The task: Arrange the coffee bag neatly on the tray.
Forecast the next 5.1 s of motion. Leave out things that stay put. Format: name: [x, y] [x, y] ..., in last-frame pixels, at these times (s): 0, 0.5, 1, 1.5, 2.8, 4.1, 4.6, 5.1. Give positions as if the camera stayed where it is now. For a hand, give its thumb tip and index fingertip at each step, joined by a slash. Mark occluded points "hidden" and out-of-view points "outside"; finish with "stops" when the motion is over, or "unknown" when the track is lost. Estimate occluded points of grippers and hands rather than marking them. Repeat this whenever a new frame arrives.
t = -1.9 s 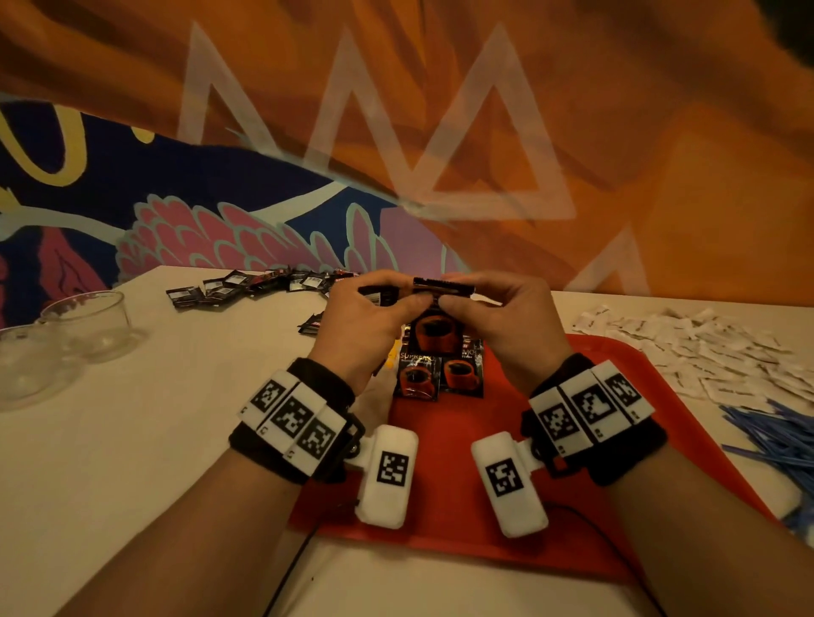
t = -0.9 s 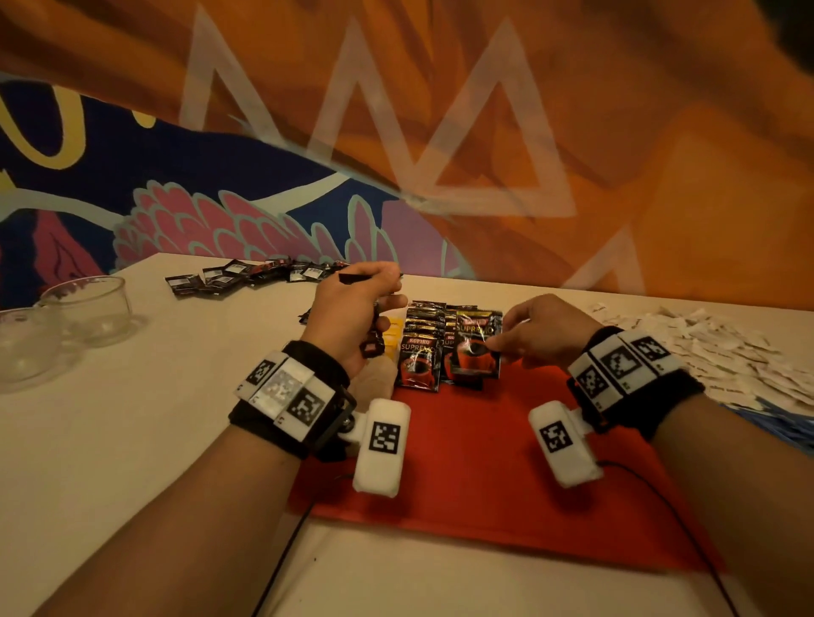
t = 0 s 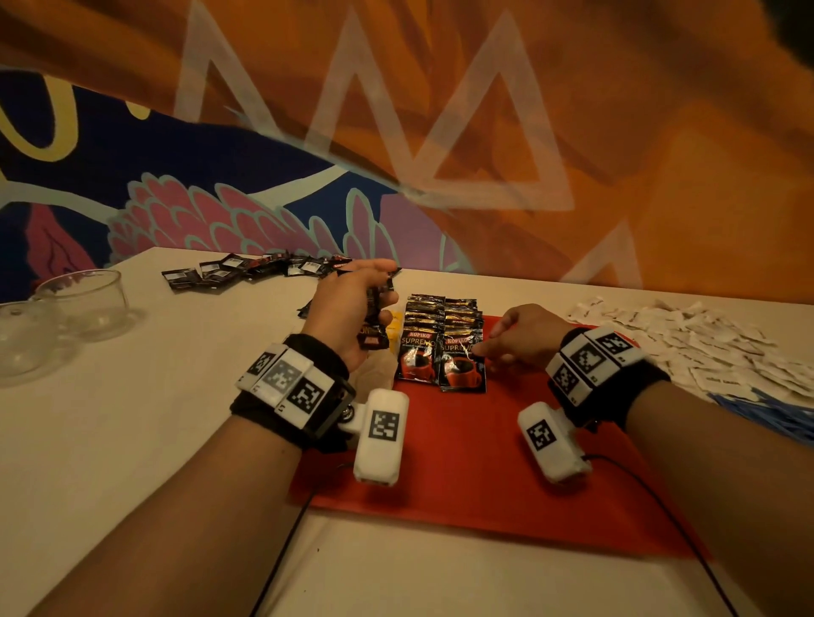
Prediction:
black and red coffee sachet: [373, 321] [409, 318] [439, 303] [438, 294] [416, 368] [416, 366] [416, 357] [416, 357]
bunch of black coffee sachets: hidden hidden hidden hidden hidden [342, 292] [318, 310] [239, 387]
left hand: [381, 278]/[395, 266] [415, 281]/[409, 267] [423, 270]/[438, 294] [416, 265]/[423, 275] [361, 263]/[362, 256] [325, 300]/[368, 267] [310, 320]/[346, 299] [222, 402]/[263, 360]
right hand: [469, 351]/[489, 347] [413, 325]/[422, 310] [459, 294]/[442, 283] [445, 304]/[444, 295] [424, 364]/[437, 365] [402, 330]/[406, 324] [387, 336]/[393, 332] [271, 361]/[286, 356]

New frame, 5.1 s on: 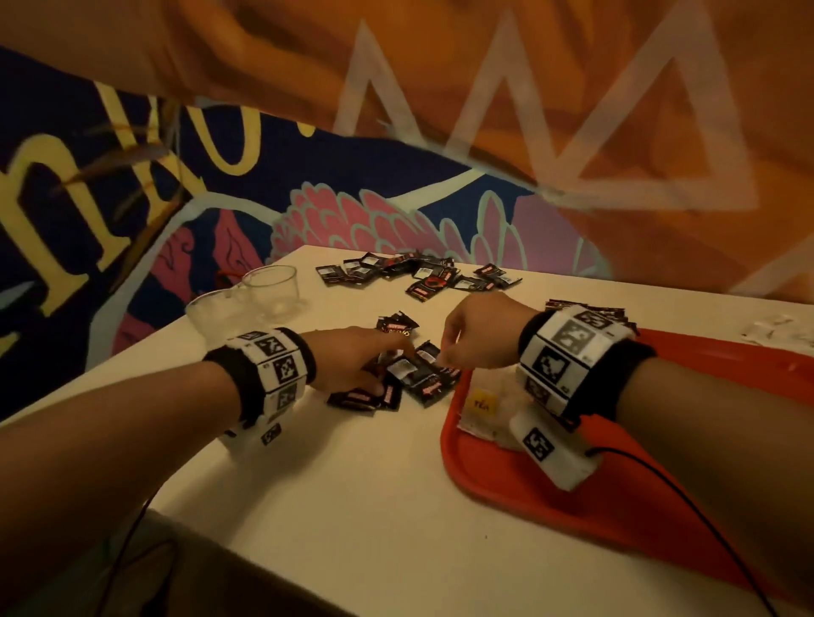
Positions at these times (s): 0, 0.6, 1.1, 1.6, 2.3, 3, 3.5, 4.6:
bunch of black coffee sachets: [398, 375] [383, 383] [378, 392] [386, 369] [522, 276] [664, 275] [647, 284] [666, 316]
left hand: [382, 387]/[414, 353] [372, 402]/[387, 356] [367, 405]/[368, 352] [376, 367]/[379, 332] [537, 293]/[520, 245] [642, 305]/[637, 288] [613, 243]/[620, 247] [699, 302]/[719, 280]
right hand: [432, 355]/[441, 352] [406, 394]/[425, 372] [381, 383]/[409, 373] [399, 357]/[402, 349] [519, 274]/[539, 259] [660, 262]/[707, 250] [668, 282]/[701, 264] [638, 368]/[629, 256]

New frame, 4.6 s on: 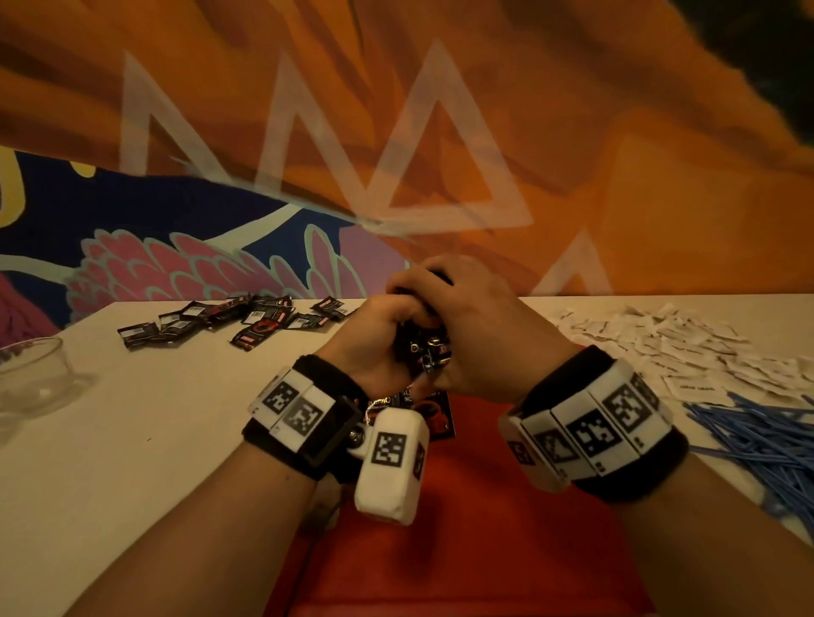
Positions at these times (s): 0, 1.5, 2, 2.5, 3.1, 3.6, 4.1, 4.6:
bunch of black coffee sachets: [424, 341] [425, 300] [404, 290] [370, 264] [372, 268] [312, 263] [311, 263] [344, 280]
black and red coffee sachet: hidden [447, 290] [468, 300] [443, 269] [415, 310] [433, 407] [427, 415] [431, 422]
left hand: [441, 325]/[458, 300] [438, 292]/[455, 290] [432, 286]/[441, 275] [412, 264]/[411, 242] [407, 274]/[411, 267] [335, 237]/[344, 236] [332, 234]/[342, 237] [356, 265]/[374, 259]
right hand: [412, 396]/[386, 287] [408, 326]/[436, 220] [446, 309]/[464, 286] [442, 289]/[438, 277] [431, 309]/[433, 308] [448, 404]/[458, 399] [440, 411]/[451, 403] [427, 368]/[447, 364]

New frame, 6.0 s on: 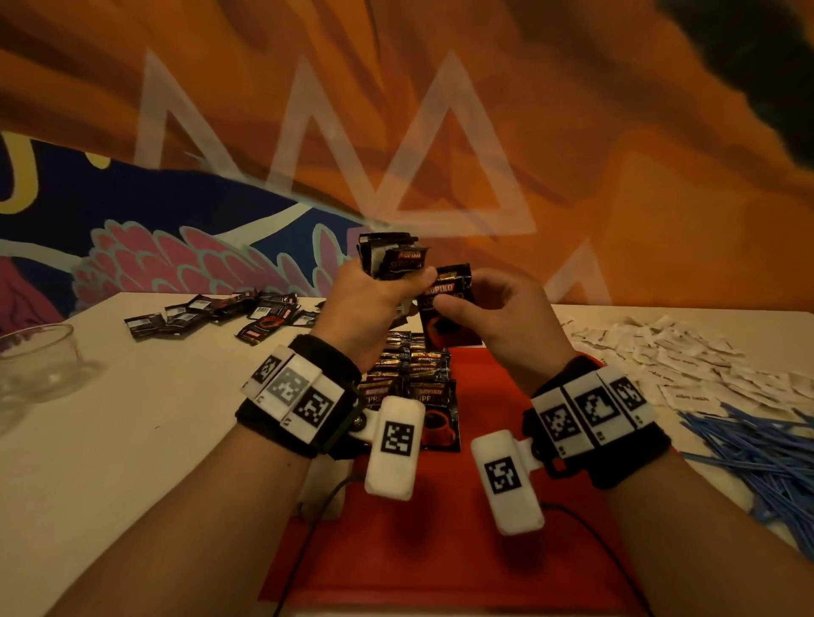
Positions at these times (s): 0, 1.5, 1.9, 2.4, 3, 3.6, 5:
bunch of black coffee sachets: [390, 262] [273, 236] [277, 239] [308, 256] [337, 316] [322, 299] [326, 326]
black and red coffee sachet: [449, 307] [381, 425] [378, 428] stops
black and red coffee sachet: hidden hidden hidden hidden [385, 319] [389, 320] [426, 433]
left hand: [433, 274]/[433, 260] [288, 206]/[292, 212] [293, 210]/[297, 216] [316, 232]/[335, 233] [377, 301]/[380, 300] [369, 303]/[364, 287] [347, 301]/[350, 306]
right hand: [439, 302]/[440, 286] [398, 434]/[406, 428] [394, 437]/[402, 431] [404, 394]/[416, 395] [386, 340]/[400, 325] [392, 327]/[406, 306] [444, 432]/[457, 425]

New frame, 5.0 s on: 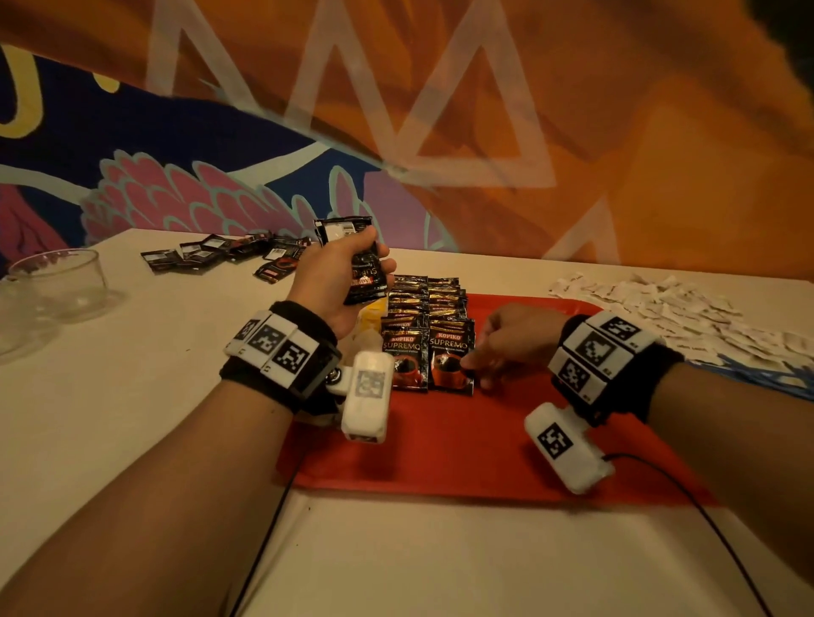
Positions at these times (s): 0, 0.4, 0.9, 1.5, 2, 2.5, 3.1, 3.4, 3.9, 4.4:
bunch of black coffee sachets: [356, 257] [355, 259] [376, 261] [370, 254] [379, 236] [380, 236] [386, 235] [357, 226] [345, 250] [338, 250]
black and red coffee sachet: hidden hidden [399, 264] [417, 263] [427, 262] [418, 262] [427, 263] [401, 282] [408, 356] [405, 368]
left hand: [377, 233]/[381, 239] [375, 232]/[380, 239] [404, 247]/[403, 245] [403, 234]/[414, 245] [415, 239]/[413, 228] [408, 243]/[400, 237] [417, 235]/[416, 223] [390, 229]/[389, 217] [373, 226]/[372, 236] [362, 230]/[367, 232]
right hand: [464, 362]/[476, 357] [461, 354]/[474, 351] [425, 281]/[439, 283] [446, 259]/[431, 254] [425, 266]/[428, 255] [436, 243]/[427, 254] [434, 243]/[430, 261] [415, 302]/[426, 306] [425, 361]/[434, 360] [416, 370]/[425, 379]

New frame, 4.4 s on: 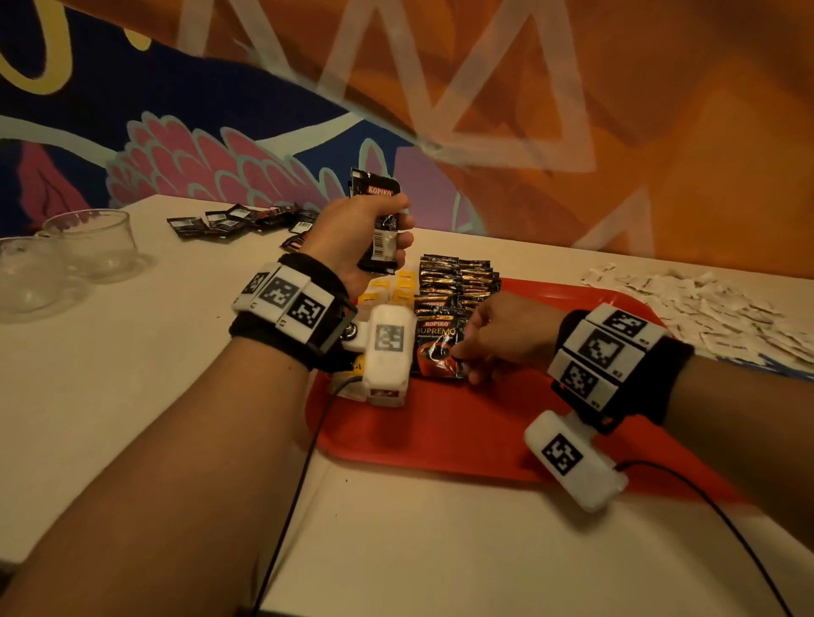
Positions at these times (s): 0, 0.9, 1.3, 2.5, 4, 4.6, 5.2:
bunch of black coffee sachets: [378, 221] [391, 226] [410, 227] [409, 214] [393, 238] stops
black and red coffee sachet: hidden hidden [449, 238] [461, 232] [490, 359] stops
left hand: [404, 201]/[408, 204] [400, 215]/[420, 214] [458, 235]/[457, 227] [446, 209]/[450, 200] [417, 204]/[418, 213] [419, 215]/[415, 219] [405, 212]/[416, 223]
right hand: [451, 350]/[461, 359] [457, 310]/[475, 322] [448, 248]/[459, 240] [465, 241]/[467, 235] [504, 352]/[518, 352] [476, 353]/[472, 343] [473, 343]/[468, 331]

